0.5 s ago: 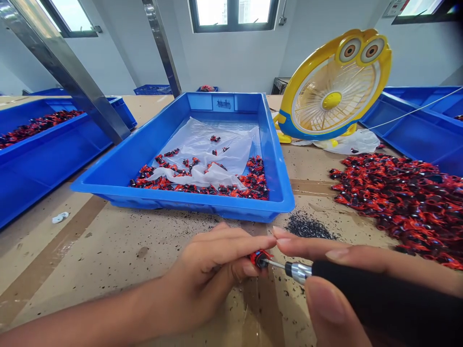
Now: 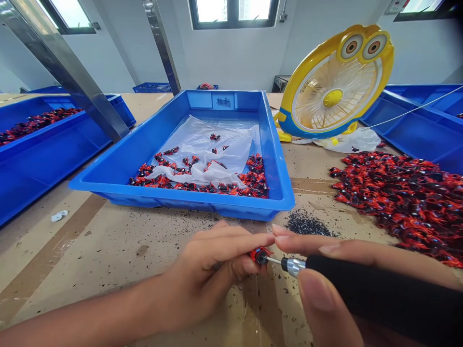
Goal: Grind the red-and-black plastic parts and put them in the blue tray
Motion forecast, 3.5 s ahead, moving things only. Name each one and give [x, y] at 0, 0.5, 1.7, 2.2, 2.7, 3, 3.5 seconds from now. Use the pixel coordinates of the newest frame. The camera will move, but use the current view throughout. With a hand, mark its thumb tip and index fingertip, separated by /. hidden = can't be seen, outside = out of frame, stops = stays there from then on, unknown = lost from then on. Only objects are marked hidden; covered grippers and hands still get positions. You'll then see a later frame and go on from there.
black handheld rotary grinder: [373, 293] [373, 291] [373, 289] [370, 286] [355, 279] [390, 283] [422, 298]
left hand: [256, 261]/[285, 244] [253, 260]/[282, 246] [252, 262]/[278, 241] [254, 262]/[282, 243] [254, 261]/[286, 244] [256, 261]/[287, 242] [255, 257]/[280, 261]
right hand: [289, 258]/[326, 252] [297, 251]/[324, 249] [295, 257]/[333, 251] [288, 251]/[326, 244] [284, 252]/[300, 245] [313, 245]/[341, 247] [354, 268]/[377, 265]

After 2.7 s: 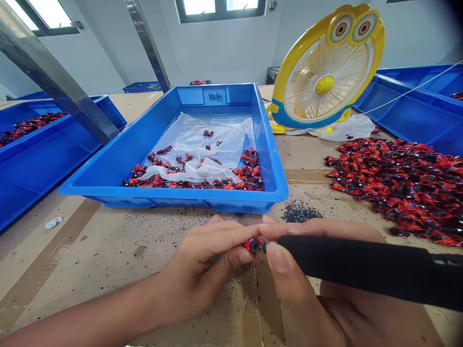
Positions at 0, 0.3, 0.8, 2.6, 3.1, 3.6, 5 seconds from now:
black handheld rotary grinder: [344, 264] [378, 266] [408, 278] [370, 267] [371, 268] [371, 269] [355, 259]
left hand: [249, 254]/[279, 235] [251, 254]/[280, 233] [249, 250]/[274, 252] [255, 255]/[272, 240] [253, 252]/[277, 241] [254, 254]/[280, 242] [253, 252]/[280, 245]
right hand: [275, 243]/[290, 234] [302, 233]/[330, 233] [342, 253]/[364, 248] [283, 237]/[307, 234] unknown

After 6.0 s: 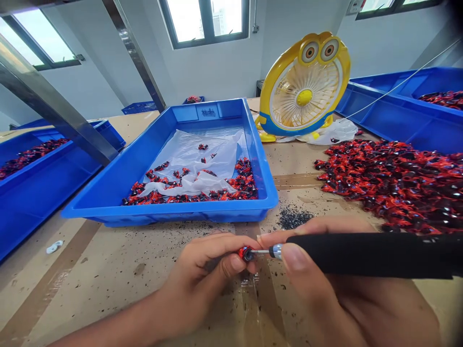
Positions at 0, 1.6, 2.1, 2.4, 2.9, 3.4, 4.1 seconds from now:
black handheld rotary grinder: [351, 254] hidden hidden hidden [349, 265] [359, 263] [376, 260]
red-and-black plastic part: [245, 254] [247, 262] [250, 260] [253, 261] [253, 259] [252, 260] [249, 263]
left hand: [247, 254]/[269, 253] [243, 259]/[265, 272] [248, 260]/[265, 266] [251, 265]/[268, 257] [251, 264]/[267, 260] [250, 264]/[267, 264] [248, 262]/[273, 263]

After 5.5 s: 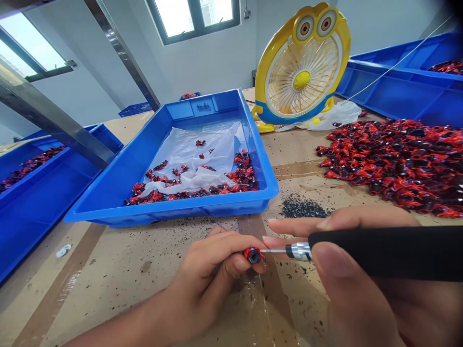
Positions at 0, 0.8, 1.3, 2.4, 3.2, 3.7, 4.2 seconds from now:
black handheld rotary grinder: [376, 253] [367, 262] [377, 254] [380, 250] outside hidden hidden
red-and-black plastic part: [252, 255] [253, 256] [253, 256] [255, 260] [334, 171] hidden hidden
left hand: [249, 258]/[271, 257] [248, 254]/[272, 251] [248, 256]/[271, 257] [249, 261]/[267, 265] [334, 176]/[340, 175] [329, 106]/[326, 95] [226, 162]/[225, 154]
right hand: [312, 233]/[325, 234] [286, 242]/[298, 238] [309, 235]/[323, 235] [306, 241]/[312, 224] outside unknown

